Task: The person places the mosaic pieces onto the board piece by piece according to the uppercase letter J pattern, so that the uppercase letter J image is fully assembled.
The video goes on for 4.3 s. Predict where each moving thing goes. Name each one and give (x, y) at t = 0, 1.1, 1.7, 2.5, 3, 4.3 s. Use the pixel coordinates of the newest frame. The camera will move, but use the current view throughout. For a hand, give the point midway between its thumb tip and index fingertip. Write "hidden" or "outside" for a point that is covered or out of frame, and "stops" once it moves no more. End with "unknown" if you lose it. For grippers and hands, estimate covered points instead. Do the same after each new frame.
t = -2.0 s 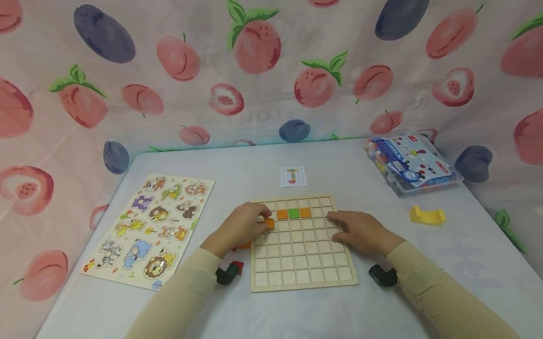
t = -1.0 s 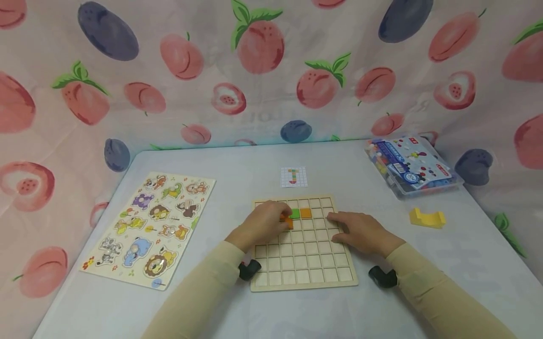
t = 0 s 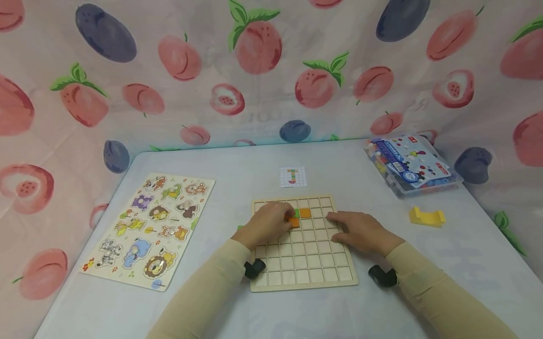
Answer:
left hand: (295, 220) (296, 222) (294, 219) (265, 220) (250, 224) (243, 230)

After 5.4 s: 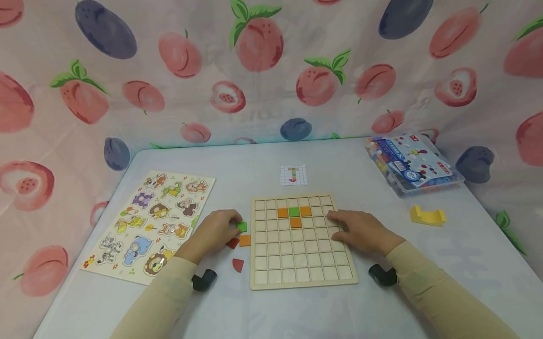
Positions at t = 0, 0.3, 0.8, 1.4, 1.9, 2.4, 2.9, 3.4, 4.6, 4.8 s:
green square mosaic tile: (242, 227) (242, 226) (239, 227) (238, 226) (239, 225) (245, 224) (255, 226) (266, 229) (285, 234) (288, 235)
left hand: (243, 227) (243, 227) (240, 226) (238, 226) (240, 223) (244, 222) (254, 225) (266, 227) (286, 231) (287, 232)

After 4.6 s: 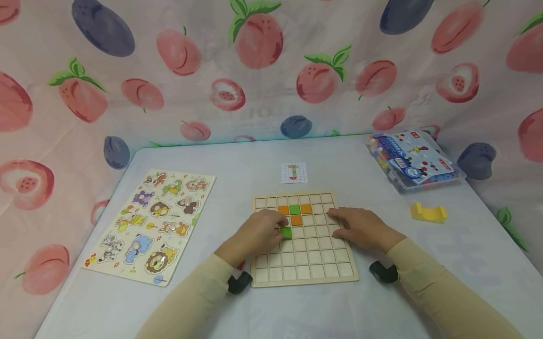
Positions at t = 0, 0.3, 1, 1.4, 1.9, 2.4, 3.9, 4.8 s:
green square mosaic tile: (286, 233) (288, 234) (292, 234) (294, 233) (295, 232) stops
left hand: (286, 229) (288, 230) (290, 233) (292, 232) (293, 232) (296, 231) (280, 221) (258, 224)

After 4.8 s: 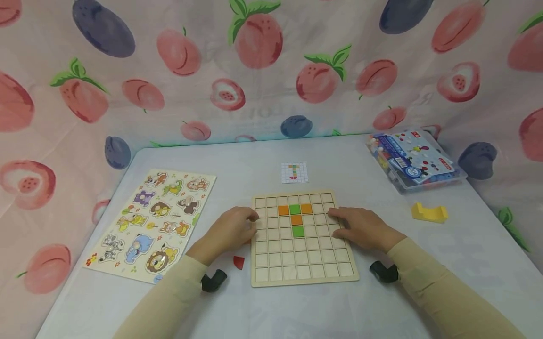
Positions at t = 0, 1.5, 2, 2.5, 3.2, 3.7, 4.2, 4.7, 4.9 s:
orange square mosaic tile: hidden (247, 238) (248, 238) (248, 237) (246, 236) (246, 234) (247, 232) (255, 235) (259, 236)
left hand: (258, 224) (249, 234) (252, 236) (250, 237) (246, 236) (247, 233) (249, 231) (255, 234) (261, 235)

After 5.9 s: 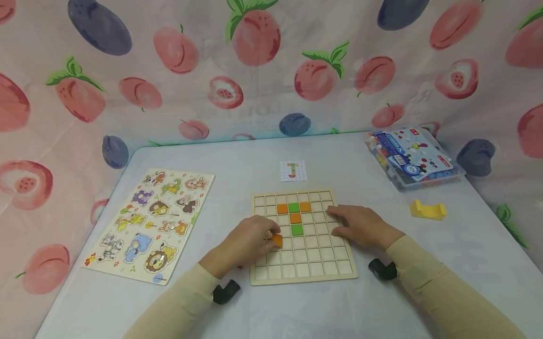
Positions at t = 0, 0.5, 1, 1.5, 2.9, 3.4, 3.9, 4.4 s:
orange square mosaic tile: (277, 241) (284, 243) (289, 243) (294, 244) (296, 243) stops
left hand: (279, 239) (286, 239) (293, 241) stops

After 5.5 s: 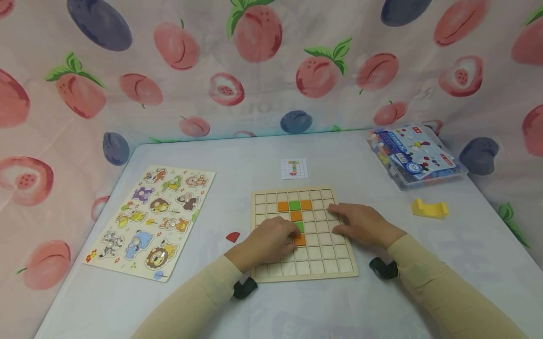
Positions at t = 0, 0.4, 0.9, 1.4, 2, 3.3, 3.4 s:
left hand: (299, 241) (297, 241) (297, 240) (297, 240) (297, 239) (276, 231) (273, 230)

